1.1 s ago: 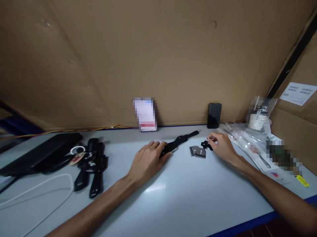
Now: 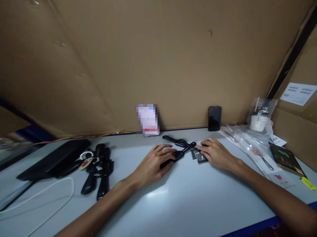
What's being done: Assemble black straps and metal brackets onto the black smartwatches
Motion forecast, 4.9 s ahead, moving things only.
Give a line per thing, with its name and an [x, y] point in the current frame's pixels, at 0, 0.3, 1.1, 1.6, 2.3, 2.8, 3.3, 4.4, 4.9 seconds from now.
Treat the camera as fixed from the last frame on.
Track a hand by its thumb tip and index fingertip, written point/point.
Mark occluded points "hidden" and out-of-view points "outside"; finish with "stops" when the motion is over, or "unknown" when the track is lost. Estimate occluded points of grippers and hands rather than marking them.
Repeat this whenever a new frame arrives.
black two-handled spokeshave body: [178, 155] [183, 156] [189, 151] [186, 148] stops
black two-handled spokeshave body: [106, 169] [106, 169] [106, 169] [106, 169] [98, 180] [126, 169] [176, 171] [177, 166] [176, 174]
left hand: [171, 161]/[176, 161] [170, 160]/[180, 160] [181, 167]/[187, 157] [164, 150]/[165, 140] [142, 162]/[149, 147] [130, 168]/[134, 168] [176, 171]/[177, 166] [177, 170]/[182, 160] [183, 168]/[177, 171]
right hand: [202, 151]/[194, 149] [208, 142]/[204, 136] [198, 163]/[195, 147] [195, 173]/[193, 155] [195, 172]/[194, 155] [195, 174]/[193, 155] [195, 167]/[194, 150] [193, 165]/[191, 163] [189, 173]/[182, 172]

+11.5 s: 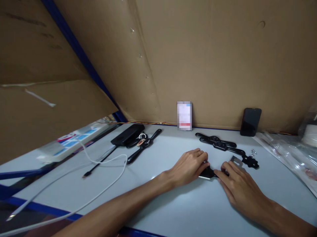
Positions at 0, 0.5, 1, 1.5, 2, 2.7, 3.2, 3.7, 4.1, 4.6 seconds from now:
black two-handled spokeshave body: [207, 172] [207, 179] [209, 176] [211, 174] [211, 170] [212, 171] [209, 146] stops
black two-handled spokeshave body: [148, 143] [148, 143] [148, 143] [148, 143] [148, 143] [148, 143] [148, 143] [149, 152] [200, 168] [215, 164]
gray slotted metal blade: hidden hidden [209, 170] [210, 169] [218, 158] hidden hidden hidden hidden hidden
left hand: [208, 162]/[205, 164] [209, 167]/[220, 162] [208, 160]/[216, 151] [206, 170]/[213, 164] [206, 169]/[214, 156] [204, 172]/[204, 171] [185, 138]/[184, 128] [175, 143]/[175, 146] [212, 178]/[220, 169] [219, 174]/[220, 151]
right hand: [224, 179]/[215, 176] [218, 184]/[214, 179] [212, 183]/[215, 167] [215, 184]/[214, 160] [214, 182]/[211, 163] [227, 171]/[235, 158] [227, 173]/[234, 159] [226, 173]/[235, 158] stops

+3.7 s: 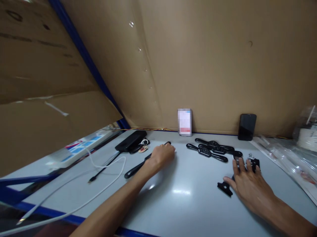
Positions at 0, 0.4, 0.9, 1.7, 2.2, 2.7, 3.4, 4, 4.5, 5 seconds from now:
black two-handled spokeshave body: [151, 157] [198, 170] [212, 167] [208, 165] [211, 173] [206, 173] [213, 172] [221, 173] [217, 172] [218, 172]
left hand: [176, 148]/[175, 151] [210, 181]/[218, 173] [217, 177]/[219, 155] [207, 170]/[207, 165] [215, 182]/[213, 179] [213, 184]/[209, 181] [211, 180]/[211, 178] [211, 178]/[217, 175] [210, 179]/[212, 175] [211, 181]/[212, 179]
right hand: [225, 177]/[233, 162] [227, 178]/[233, 161] [226, 177]/[233, 160] [233, 180]/[230, 182] [218, 176]/[220, 179] [220, 169]/[219, 176] [219, 173]/[214, 173] [224, 178]/[216, 177] stops

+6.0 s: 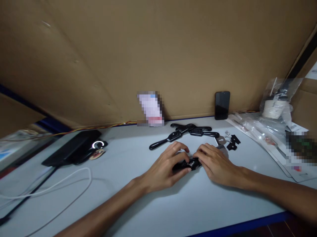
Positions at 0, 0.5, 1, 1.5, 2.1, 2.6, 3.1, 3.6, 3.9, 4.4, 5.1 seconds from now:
gray smartphone with lit screen: [152, 109] [152, 109] [152, 109] [152, 109] [152, 109] [152, 109] [152, 109] [152, 109] [152, 109] [152, 110] [133, 122]
gray slotted metal blade: hidden hidden hidden hidden hidden hidden [204, 146] [223, 155] stops
left hand: [189, 167]/[189, 165] [188, 168]/[196, 163] [192, 163]/[191, 166] [184, 171]/[188, 166] [190, 172]/[191, 165] [184, 167]/[193, 155] [186, 163]/[192, 156] [183, 152]/[185, 155] [154, 123]/[148, 117] [145, 104]/[154, 108] [122, 119]/[136, 115]
right hand: [203, 161]/[194, 162] [203, 160]/[195, 163] [203, 160]/[195, 162] [197, 159]/[193, 162] [190, 169]/[192, 167] [195, 172]/[194, 166] [206, 142]/[207, 147] [224, 136]/[226, 139] [214, 133]/[214, 135] [194, 166]/[196, 169] [193, 166]/[197, 170]

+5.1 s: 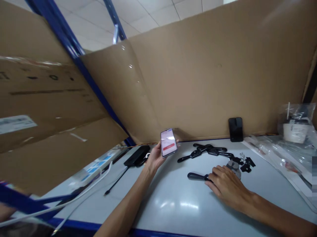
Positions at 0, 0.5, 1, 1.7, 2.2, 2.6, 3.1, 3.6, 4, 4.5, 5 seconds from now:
black two-handled spokeshave body: [213, 152] [213, 152] [213, 152] [213, 152] [213, 152] [213, 152] [213, 152] [212, 152] [208, 157] stops
black two-handled spokeshave body: [212, 179] [212, 179] [212, 179] [212, 179] [212, 180] [212, 180] [205, 177] [205, 174] [204, 176] [207, 178] [205, 183]
gray smartphone with lit screen: [168, 142] hidden hidden [177, 146] [172, 148] stops
right hand: [207, 181]/[211, 185] [208, 180]/[211, 183] [207, 182]/[210, 184] [211, 176]/[213, 180] [231, 149]/[230, 151] [209, 186]/[202, 177] [207, 180]/[201, 174] [224, 159]/[224, 158] [233, 150]/[231, 153] [234, 149]/[229, 149] [239, 151]/[236, 153]

